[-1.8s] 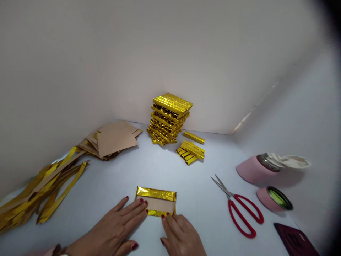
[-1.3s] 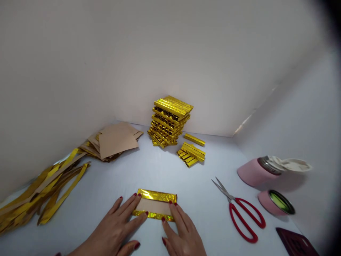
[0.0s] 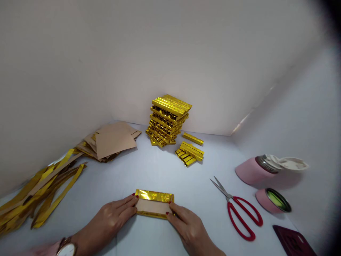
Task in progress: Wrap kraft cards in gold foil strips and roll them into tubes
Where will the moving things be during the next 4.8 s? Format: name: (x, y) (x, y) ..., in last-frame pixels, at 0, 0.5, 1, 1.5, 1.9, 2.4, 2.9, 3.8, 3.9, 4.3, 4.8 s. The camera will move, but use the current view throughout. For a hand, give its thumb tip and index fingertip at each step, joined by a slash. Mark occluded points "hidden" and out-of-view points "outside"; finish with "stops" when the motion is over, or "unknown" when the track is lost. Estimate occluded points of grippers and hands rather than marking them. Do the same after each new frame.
gold foil paper with kraft backing: (154, 204) (155, 199) (156, 198) (155, 198) (156, 198) (154, 198) (155, 199) (156, 201) (157, 196) (159, 199) (158, 200)
left hand: (129, 212)/(139, 210) (135, 202)/(140, 201) (137, 195)/(141, 195) (139, 192)/(141, 196) (138, 190)/(139, 194) (138, 190)/(147, 189) (138, 191)/(146, 188) (139, 192)/(140, 198) (138, 190)/(142, 194) (142, 209)/(146, 211) (147, 218)/(149, 219)
right hand: (175, 217)/(167, 214) (176, 206)/(169, 205) (175, 198)/(170, 201) (175, 195)/(169, 197) (174, 195)/(171, 198) (174, 197)/(172, 200) (174, 200)/(173, 205) (177, 198)/(176, 206) (179, 195)/(175, 202) (183, 199)/(173, 196) (181, 199)/(174, 200)

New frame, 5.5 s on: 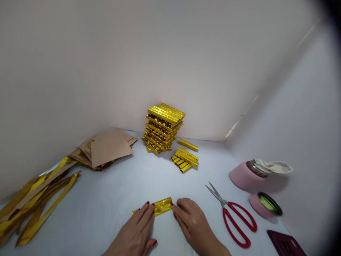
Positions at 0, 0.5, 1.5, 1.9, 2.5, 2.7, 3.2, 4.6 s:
gold foil paper with kraft backing: (155, 208) (155, 207) (148, 212) (152, 214) (160, 211) (162, 214) (164, 220) (160, 228)
left hand: (154, 236)/(159, 214) (150, 243)/(159, 214) (133, 245)/(143, 216) (155, 230)/(155, 199) (163, 239)/(160, 203) (163, 238)/(161, 203) (163, 236)/(163, 205) (157, 227)/(160, 213)
right hand: (180, 211)/(170, 207) (158, 220)/(155, 205) (150, 230)/(151, 198) (150, 228)/(151, 198) (171, 213)/(172, 189) (163, 224)/(165, 192) (164, 223)/(166, 196) (170, 215)/(171, 201)

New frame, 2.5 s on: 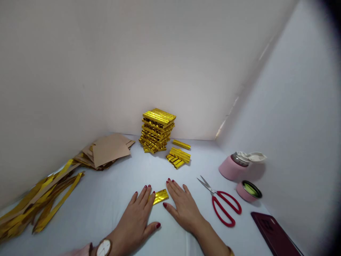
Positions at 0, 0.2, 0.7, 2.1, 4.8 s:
gold foil paper with kraft backing: (156, 198) (158, 199) (159, 204) (155, 210) (155, 210)
left hand: (159, 224)/(157, 194) (160, 222)/(157, 194) (160, 221)/(159, 196) (154, 214)/(157, 202) (160, 223)/(162, 200)
right hand: (167, 202)/(167, 182) (159, 210)/(161, 185) (160, 209)/(162, 188) (165, 204)/(166, 192) outside

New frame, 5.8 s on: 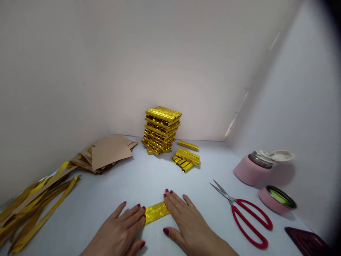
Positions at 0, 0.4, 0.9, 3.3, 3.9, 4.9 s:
gold foil paper with kraft backing: (156, 212) (164, 208) (162, 210) (158, 208) (155, 211) (160, 210)
left hand: (144, 242)/(156, 220) (160, 251)/(168, 213) (149, 234)/(164, 217) (145, 210)/(146, 202) (137, 221)/(149, 203) (149, 241)/(161, 220)
right hand: (164, 231)/(163, 197) (172, 228)/(169, 199) (166, 242)/(160, 202) (176, 200)/(176, 204) (177, 204)/(172, 208) (172, 237)/(170, 208)

